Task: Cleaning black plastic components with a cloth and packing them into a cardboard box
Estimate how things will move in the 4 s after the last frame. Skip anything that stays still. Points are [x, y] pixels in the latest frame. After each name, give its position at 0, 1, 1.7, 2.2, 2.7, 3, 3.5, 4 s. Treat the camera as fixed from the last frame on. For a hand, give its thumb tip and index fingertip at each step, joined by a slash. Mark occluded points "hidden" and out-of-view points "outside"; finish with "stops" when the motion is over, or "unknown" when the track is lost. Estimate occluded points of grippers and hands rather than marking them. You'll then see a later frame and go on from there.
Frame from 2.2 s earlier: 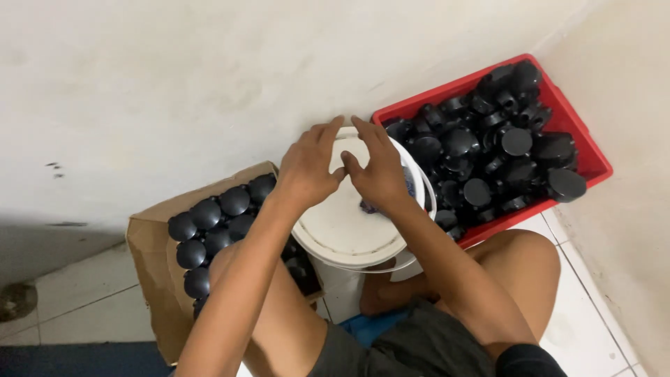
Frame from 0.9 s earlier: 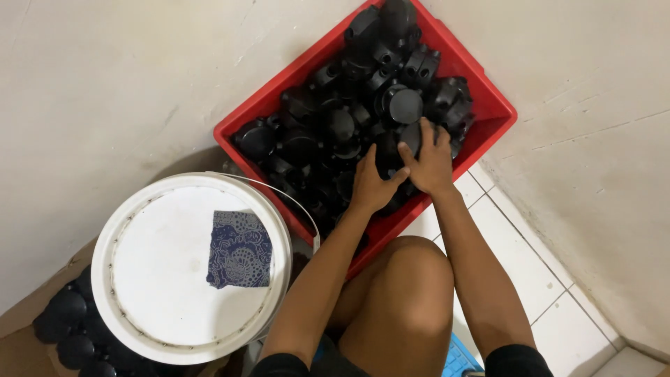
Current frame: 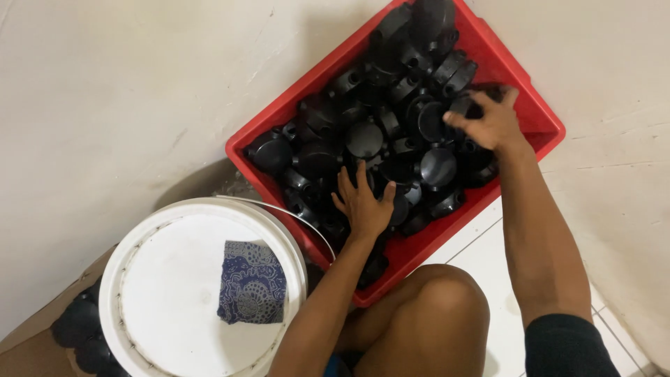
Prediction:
round black plastic component: [438, 168] [429, 168] [421, 174] [429, 151] [325, 152] [251, 201] [231, 249] [230, 253]
blue patterned cloth: [252, 283] [252, 283] [252, 283] [252, 283] [252, 283] [252, 283] [237, 280] [254, 261]
left hand: [393, 185]/[363, 162] [416, 217]/[410, 185] [425, 203]/[398, 168] [413, 195]/[405, 150] [284, 233]/[246, 190] [192, 299]/[144, 267] [163, 352]/[124, 324] [190, 365]/[100, 329]
right hand: [446, 117]/[468, 95] [436, 185]/[447, 163] [436, 175]/[439, 161] [455, 164]/[463, 154] [330, 190]/[340, 174] [236, 261]/[228, 243] [215, 311]/[197, 301] [253, 315]/[240, 299]

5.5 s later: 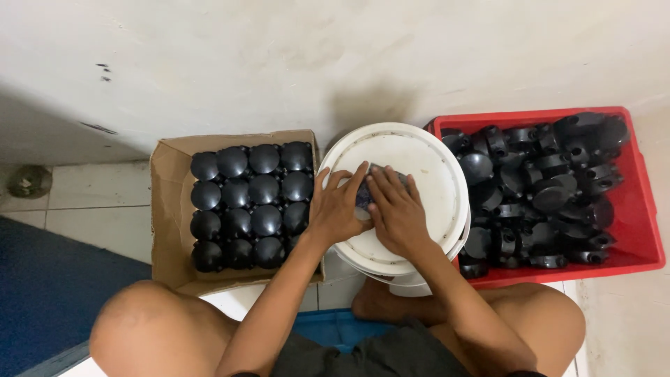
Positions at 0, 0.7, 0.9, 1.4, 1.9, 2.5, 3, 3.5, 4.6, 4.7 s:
blue patterned cloth: [379, 187] [383, 204] [390, 201] [390, 192] [397, 192] [400, 191] [403, 189] [397, 196] [398, 185] [395, 183]
right hand: [369, 203]/[367, 177] [385, 230]/[370, 195] [397, 217]/[385, 183] [397, 197]/[390, 178] [404, 193]/[387, 187] [405, 194]/[385, 186] [409, 193]/[393, 180] [395, 205]/[387, 194] [388, 209]/[388, 201] [381, 208]/[385, 191]

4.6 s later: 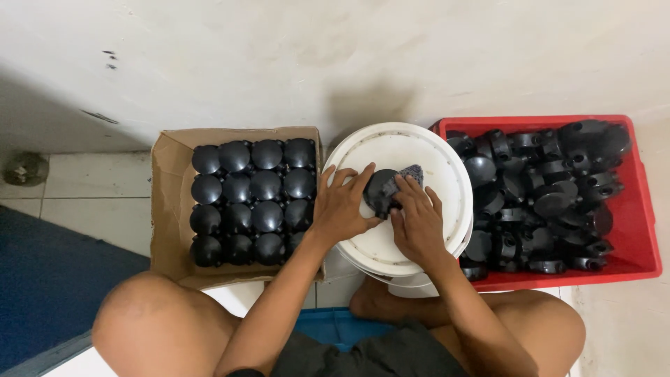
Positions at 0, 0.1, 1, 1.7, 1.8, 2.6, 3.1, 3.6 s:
blue patterned cloth: [402, 185] [399, 183] [444, 175] [386, 187] [387, 185] [388, 186] [394, 192] [392, 190]
right hand: [392, 208]/[393, 200] [385, 208]/[390, 190] [457, 175]/[482, 154] [382, 217]/[382, 190] [375, 221]/[375, 191] [379, 199]/[384, 167] [372, 224]/[375, 191] [376, 213]/[384, 181]

